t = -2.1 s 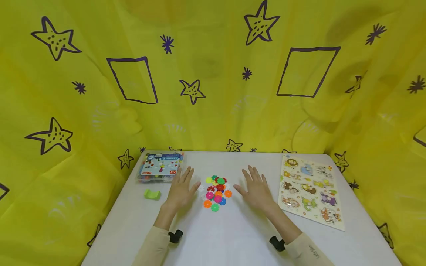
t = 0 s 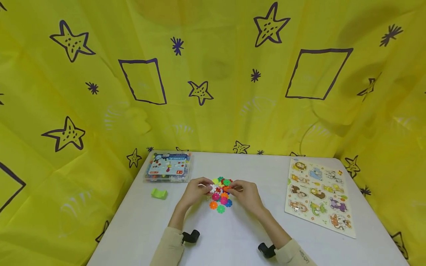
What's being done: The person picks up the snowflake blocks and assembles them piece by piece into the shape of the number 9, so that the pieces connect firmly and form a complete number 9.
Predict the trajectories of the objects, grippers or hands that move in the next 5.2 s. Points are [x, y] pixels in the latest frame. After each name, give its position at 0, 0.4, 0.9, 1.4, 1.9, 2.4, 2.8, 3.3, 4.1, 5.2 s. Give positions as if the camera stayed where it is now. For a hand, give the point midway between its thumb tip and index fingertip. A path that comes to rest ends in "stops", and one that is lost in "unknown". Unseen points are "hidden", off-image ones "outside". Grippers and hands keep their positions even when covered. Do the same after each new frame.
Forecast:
orange snowflake block: [227, 188] [223, 188] [222, 188] [221, 189] [217, 189] stops
pink snowflake block: [224, 200] [224, 200] [224, 200] [224, 200] [224, 200] [223, 200] [223, 200] [223, 190] stops
right hand: [231, 191] [227, 190] [227, 189] [225, 192] [226, 196] [226, 201] [228, 201] [228, 191] stops

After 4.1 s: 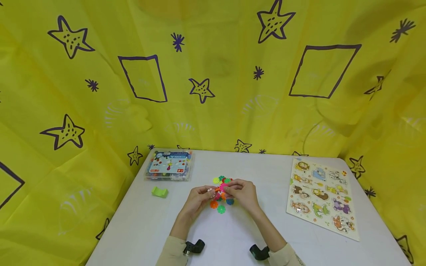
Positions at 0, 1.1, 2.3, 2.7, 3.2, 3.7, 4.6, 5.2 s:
white snowflake block: [212, 193] [212, 192] [210, 199] [209, 198] [208, 199] stops
pink snowflake block: [223, 188] [222, 189] [218, 190] stops
blue snowflake block: [230, 201] [230, 201] [230, 199] [230, 198] [223, 191] stops
right hand: [228, 188] [228, 190] [232, 200] [233, 200] [229, 192] [226, 190] stops

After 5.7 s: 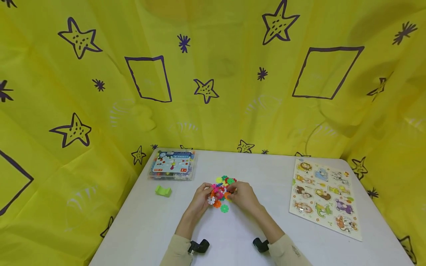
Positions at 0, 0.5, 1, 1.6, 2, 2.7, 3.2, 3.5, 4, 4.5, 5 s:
orange snowflake block: [228, 195] [228, 196] [228, 198] [225, 186] [226, 186] [225, 188] [225, 188] [225, 188] [226, 189] [225, 190] [224, 187]
right hand: [230, 194] [231, 196] [232, 197] [231, 187] [231, 187] [229, 187] [229, 188] [229, 187] [229, 187] [228, 187] [232, 185]

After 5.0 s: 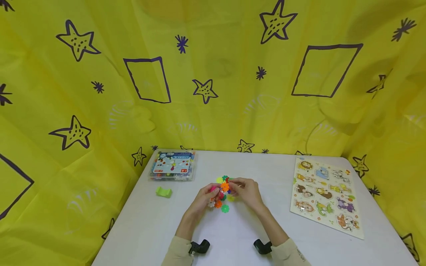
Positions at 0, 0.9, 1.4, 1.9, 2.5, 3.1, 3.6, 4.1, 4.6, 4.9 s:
white snowflake block: [212, 204] [211, 208] [212, 208] [213, 211] stops
pink snowflake block: [213, 189] [210, 197] [210, 197] [211, 198] [211, 198] [212, 199] [208, 199] stops
orange snowflake block: [224, 187] [217, 185] [217, 186] [219, 187] [219, 189] [220, 189] [214, 187] stops
yellow snowflake block: [230, 197] [230, 197] [224, 184] [224, 185] [224, 186] [224, 187] hidden hidden hidden hidden
green snowflake block: [225, 208] [225, 208] [225, 208] [225, 208] [225, 208] [225, 208] [225, 208] [225, 208] [226, 196] [226, 188]
right hand: [232, 184] [234, 198] [232, 186] [229, 188] [230, 188] [228, 189] [227, 207] [228, 210] [229, 197] [231, 188]

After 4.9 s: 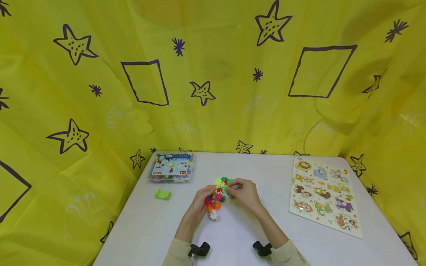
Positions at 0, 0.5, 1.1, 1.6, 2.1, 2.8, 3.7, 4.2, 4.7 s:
white snowflake block: [214, 215] [214, 216] [214, 218] [216, 216] [217, 217] [220, 219] [218, 221] stops
orange snowflake block: [211, 209] [211, 210] [212, 212] [213, 210] [214, 210] [216, 213] [214, 216] stops
pink snowflake block: [208, 202] [208, 203] [210, 205] [210, 203] [210, 205] [211, 207] [210, 210] stops
red snowflake block: hidden hidden hidden hidden [233, 184] [233, 185] [226, 189] stops
right hand: [230, 190] [230, 187] [229, 189] [233, 184] [230, 190] [237, 185] [230, 189] stops

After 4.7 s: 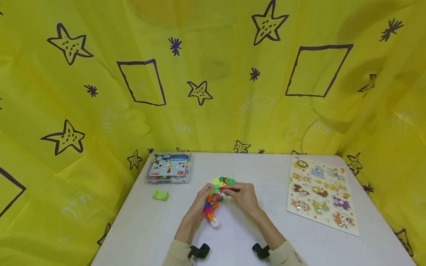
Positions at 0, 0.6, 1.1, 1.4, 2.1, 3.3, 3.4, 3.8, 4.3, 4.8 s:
white snowflake block: [215, 223] [225, 223] [226, 221] [226, 221] [225, 222] [226, 221] [226, 220] [229, 220] stops
orange snowflake block: [211, 217] [219, 219] [220, 218] [220, 218] [219, 219] [219, 218] [219, 218] [222, 218] stops
pink snowflake block: [208, 211] [213, 215] [214, 214] [214, 215] [213, 215] [213, 216] [213, 215] [216, 217] stops
blue snowflake block: [207, 205] [211, 209] [211, 210] [211, 210] [211, 210] [210, 211] [210, 211] [212, 213] stops
orange snowflake block: hidden [209, 202] [209, 203] [209, 203] [209, 204] [208, 205] [208, 205] [208, 208] stops
green snowflake block: [216, 189] [215, 191] [213, 189] [213, 190] [213, 190] [210, 191] [209, 191] [210, 198] stops
orange snowflake block: hidden [227, 189] [229, 186] [227, 185] [223, 188] [221, 188] [221, 188] [219, 188] stops

